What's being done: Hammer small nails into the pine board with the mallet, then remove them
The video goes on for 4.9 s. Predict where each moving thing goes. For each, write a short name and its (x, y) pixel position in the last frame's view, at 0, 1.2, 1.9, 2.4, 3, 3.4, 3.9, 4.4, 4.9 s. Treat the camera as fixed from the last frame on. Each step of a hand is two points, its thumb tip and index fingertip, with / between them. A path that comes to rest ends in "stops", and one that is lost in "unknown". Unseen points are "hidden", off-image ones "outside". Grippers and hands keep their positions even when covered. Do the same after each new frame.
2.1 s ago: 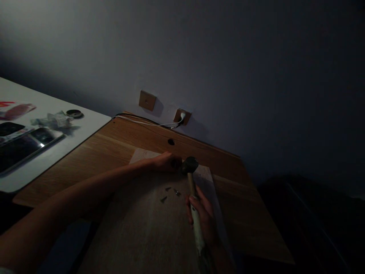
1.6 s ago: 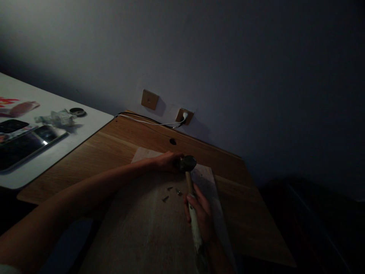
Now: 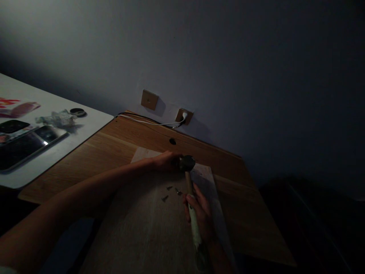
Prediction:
mallet with pale handle: (191, 198) (204, 222) (204, 222) (197, 203) (189, 195) (200, 209) (199, 208) (195, 206) (193, 203)
small nail: (169, 188) (169, 188) (169, 188) (169, 188) (169, 188) (174, 185) (171, 165) (168, 162) (168, 163)
small nail: (177, 190) (175, 163) (174, 163) (174, 164) (173, 163) (172, 167) stops
left hand: (179, 170)/(183, 163) (174, 168)/(179, 168) (168, 166)/(173, 167) (168, 167)/(173, 167) (172, 167)/(177, 158) (169, 187)/(173, 193) (165, 169)/(171, 171) (162, 164)/(168, 165) (164, 165)/(169, 167)
right hand: (186, 193)/(184, 184) (197, 221)/(200, 207) (196, 218)/(197, 208) (188, 197)/(186, 193) (179, 188)/(179, 180) (191, 206)/(191, 193) (191, 206)/(191, 194) (187, 203)/(188, 191) (184, 199)/(183, 188)

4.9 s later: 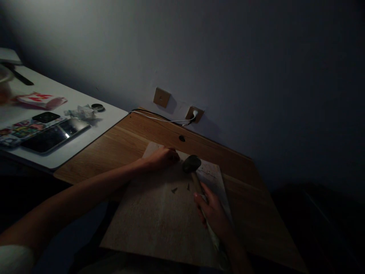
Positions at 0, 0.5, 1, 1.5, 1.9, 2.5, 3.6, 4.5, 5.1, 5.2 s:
mallet with pale handle: (201, 196) (194, 187) (194, 187) (214, 204) (212, 201) (198, 190) (189, 185) (199, 191) (191, 185) (190, 185)
small nail: (174, 190) (174, 190) (174, 190) (174, 190) (174, 190) (174, 190) (174, 190) (168, 167) (165, 155) (165, 155)
small nail: (188, 187) (189, 187) (190, 187) (191, 188) (179, 161) (171, 155) stops
left hand: (174, 160)/(178, 162) (172, 160)/(180, 152) (172, 159)/(179, 153) (189, 191)/(188, 195) (176, 165)/(180, 168) (166, 157)/(171, 158) (167, 158)/(175, 148) (173, 187)/(176, 191) (162, 156)/(166, 157) (162, 155)/(166, 156)
right hand: (193, 191)/(192, 182) (184, 179)/(184, 171) (185, 180)/(186, 171) (206, 198)/(207, 189) (203, 196)/(203, 186) (189, 185)/(187, 175) (178, 177)/(178, 169) (189, 183)/(187, 177) (182, 178)/(180, 174) (180, 177)/(179, 174)

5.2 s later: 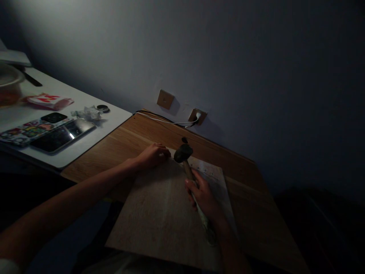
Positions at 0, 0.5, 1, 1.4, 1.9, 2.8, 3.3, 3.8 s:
mallet with pale handle: (193, 186) (185, 182) (197, 201) (196, 210) (193, 209) (139, 165) stops
pine board: (177, 201) (177, 201) (177, 201) (177, 201) (181, 204) (160, 178) (142, 169) (142, 169)
small nail: (169, 156) (167, 155) (167, 156) (129, 129) stops
left hand: (166, 157)/(170, 157) (166, 156)/(173, 145) (164, 157)/(171, 149) (163, 160)/(167, 152) (145, 213)/(155, 207) (115, 190)/(122, 183) unknown
right hand: (184, 179)/(182, 175) (175, 175)/(173, 169) (193, 191)/(189, 198) (198, 206)/(192, 199) (189, 214)/(193, 201) (199, 195)/(200, 187) (187, 189)/(189, 181) (192, 188)/(194, 182)

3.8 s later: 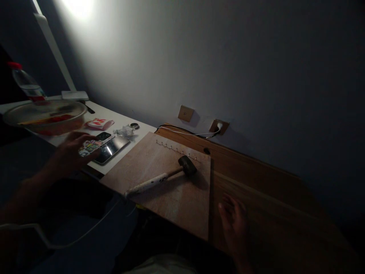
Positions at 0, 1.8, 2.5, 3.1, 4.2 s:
pine board: (169, 179) (169, 179) (185, 186) (197, 192) (203, 199)
right hand: (221, 202)/(223, 196) (203, 212)/(202, 198) (202, 206)/(202, 198) (245, 224)/(243, 218) (257, 235)/(252, 227)

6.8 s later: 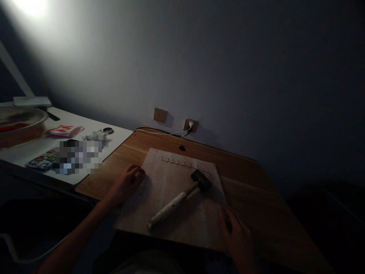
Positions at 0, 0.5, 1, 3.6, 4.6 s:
mallet with pale handle: (184, 196) (184, 196) (186, 196) (198, 203) (198, 203)
left hand: (144, 175)/(145, 175) (163, 162)/(164, 158) (167, 160)/(169, 158) (167, 159)/(167, 158) unknown
right hand: (220, 214)/(219, 207) (210, 186)/(209, 179) (198, 179)/(198, 171) (194, 160)/(195, 157) (190, 165)/(191, 167)

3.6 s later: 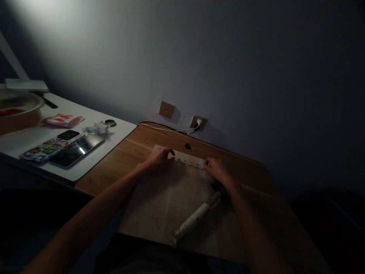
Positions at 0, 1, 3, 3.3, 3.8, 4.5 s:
right hand: (201, 160)/(202, 157) (197, 166)/(199, 167) (189, 150)/(186, 155) (194, 151)/(188, 151) (210, 178)/(208, 172) (218, 231)/(219, 215)

